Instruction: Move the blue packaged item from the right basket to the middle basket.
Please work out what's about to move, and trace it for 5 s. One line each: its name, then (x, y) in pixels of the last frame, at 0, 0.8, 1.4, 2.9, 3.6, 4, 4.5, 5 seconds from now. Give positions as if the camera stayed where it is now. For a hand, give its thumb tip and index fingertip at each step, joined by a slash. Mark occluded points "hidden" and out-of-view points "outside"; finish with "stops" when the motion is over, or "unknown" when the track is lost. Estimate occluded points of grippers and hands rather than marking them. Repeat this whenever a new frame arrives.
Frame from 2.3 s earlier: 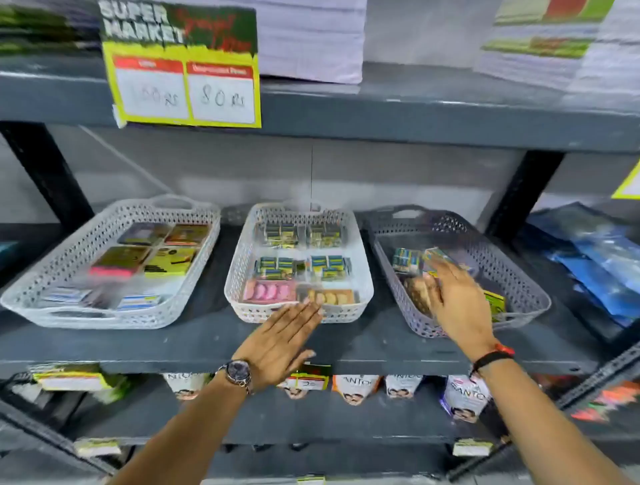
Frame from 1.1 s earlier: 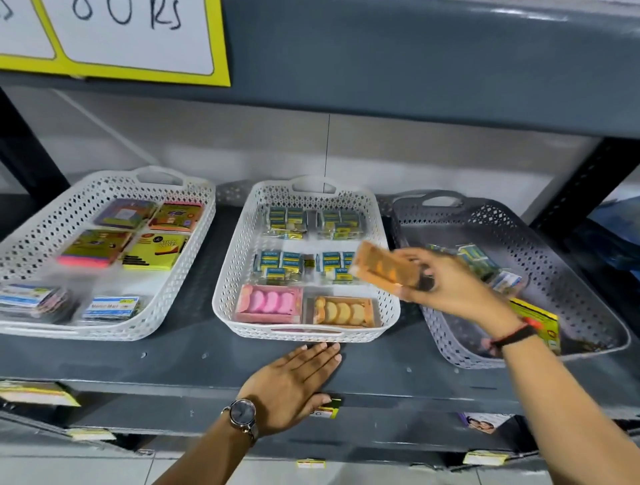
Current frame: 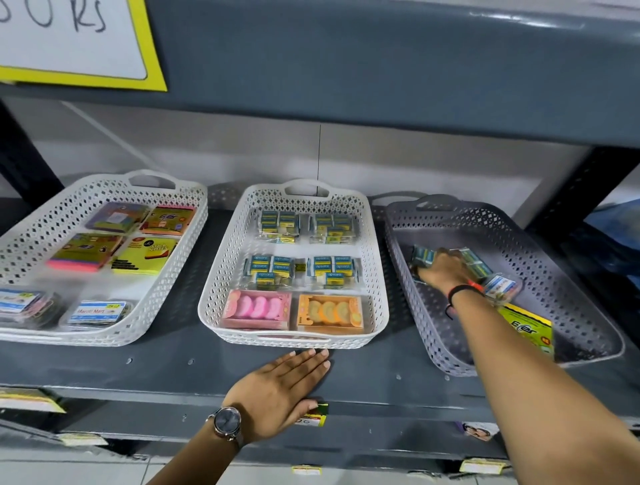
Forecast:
clear pack of blue erasers: (424, 259) (405, 213) (285, 240) (270, 266) stops
clear pack of blue erasers: (474, 264) (474, 264) (474, 264) (474, 264) (461, 258) (460, 255) (348, 243) (335, 266)
left hand: (315, 385)/(317, 363) (314, 387)/(317, 363) (313, 385)/(318, 365) (313, 384)/(324, 342) (314, 387)/(327, 348) (315, 387)/(326, 342) (315, 385)/(318, 361) (315, 387)/(318, 362)
right hand: (408, 268)/(432, 268) (396, 212)/(392, 210) (302, 234)/(303, 237) (276, 288)/(272, 248) (446, 265)/(468, 265) (451, 266)/(472, 270) (354, 264)/(350, 229) (342, 279)/(336, 253)

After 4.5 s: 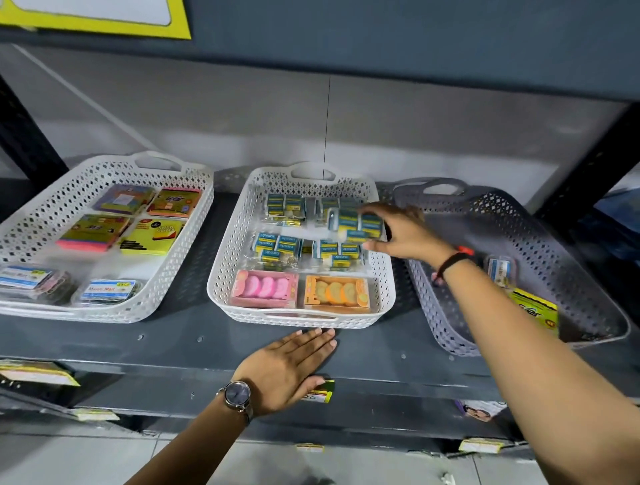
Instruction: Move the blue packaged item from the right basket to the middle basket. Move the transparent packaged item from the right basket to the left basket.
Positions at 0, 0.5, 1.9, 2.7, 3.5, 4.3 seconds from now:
clear pack of blue erasers: (355, 225) (341, 249) stops
transparent labeled box of clips: (500, 271) (500, 271) (454, 266) (308, 205) (60, 277) (73, 284)
left hand: (322, 363)/(324, 341) (322, 364)/(324, 341) (322, 365)/(325, 341) (192, 353)/(197, 328) (153, 364)/(166, 325) (155, 365)/(169, 326)
right hand: (361, 246)/(357, 211) (348, 261)/(342, 236) (467, 280)/(473, 264) (326, 226)/(331, 190) (92, 292)/(107, 258) (86, 295)/(107, 265)

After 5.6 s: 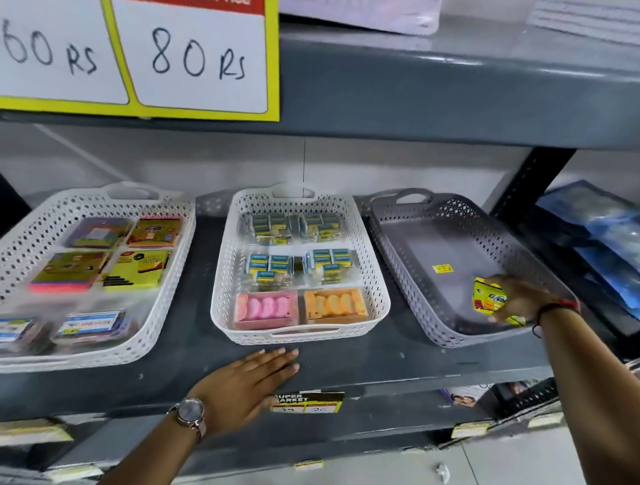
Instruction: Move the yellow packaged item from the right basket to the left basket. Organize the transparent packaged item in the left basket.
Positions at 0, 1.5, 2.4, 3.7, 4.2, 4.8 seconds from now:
yellow sticky note pack: (496, 301) (125, 258) (137, 265) stops
left hand: (277, 390)/(298, 353) (203, 397)/(203, 363) (90, 298)/(111, 286) (93, 277)/(103, 264) (70, 346)/(108, 299) (67, 347)/(102, 303)
right hand: (492, 330)/(489, 284) (112, 281)/(124, 238) (146, 288)/(163, 268) (138, 275)/(149, 252) (107, 344)/(119, 317) (105, 346)/(119, 317)

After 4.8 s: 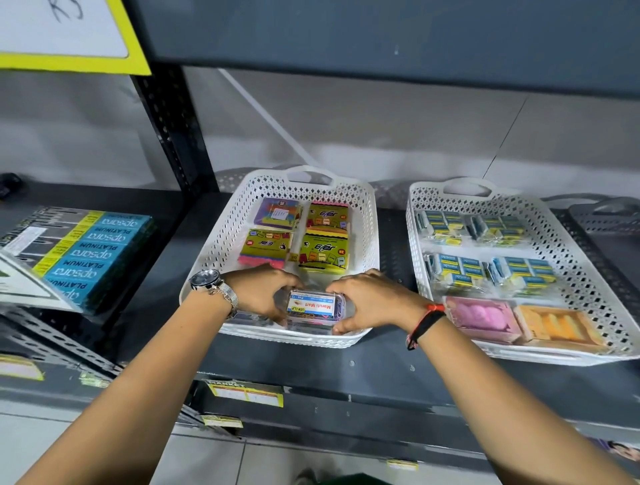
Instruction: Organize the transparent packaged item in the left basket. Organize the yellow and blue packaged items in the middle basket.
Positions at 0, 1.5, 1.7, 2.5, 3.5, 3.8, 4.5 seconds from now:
orange-yellow eraser pack: (558, 327) (558, 327) (558, 327) (558, 327) (558, 327) (561, 326) (546, 322)
left hand: (291, 323)/(307, 285) (301, 305)/(313, 270) (301, 321)/(300, 282) (298, 328)/(312, 289) (464, 292)/(459, 264) (537, 321)/(544, 289) (551, 335)/(550, 305)
right hand: (327, 329)/(328, 302) (333, 327)/(317, 274) (340, 322)/(316, 285) (335, 328)/(323, 302) (544, 293)/(521, 261) (600, 342)/(564, 296) (576, 346)/(546, 310)

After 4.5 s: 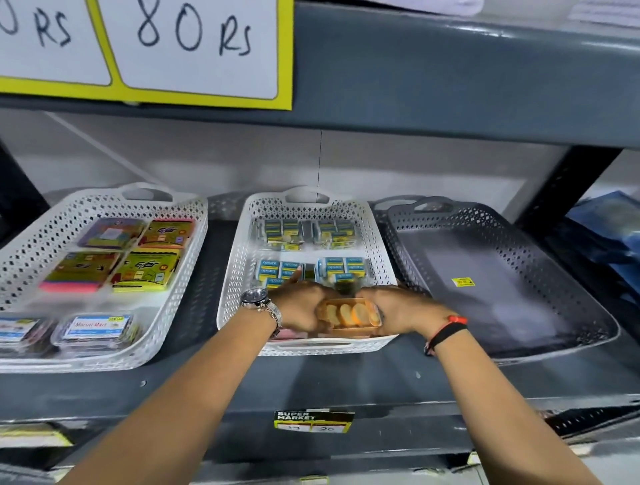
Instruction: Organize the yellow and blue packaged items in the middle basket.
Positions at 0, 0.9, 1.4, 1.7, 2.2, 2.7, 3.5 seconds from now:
left hand: (336, 325)/(348, 298) (329, 299)/(338, 271) (334, 290)/(332, 250) (330, 289)/(329, 251) (335, 288)/(332, 248) (266, 288)/(275, 252) (267, 292)/(277, 255)
right hand: (368, 332)/(352, 303) (376, 306)/(359, 268) (357, 292)/(344, 249) (354, 290)/(341, 249) (358, 291)/(343, 249) (302, 282)/(294, 245) (296, 291)/(288, 259)

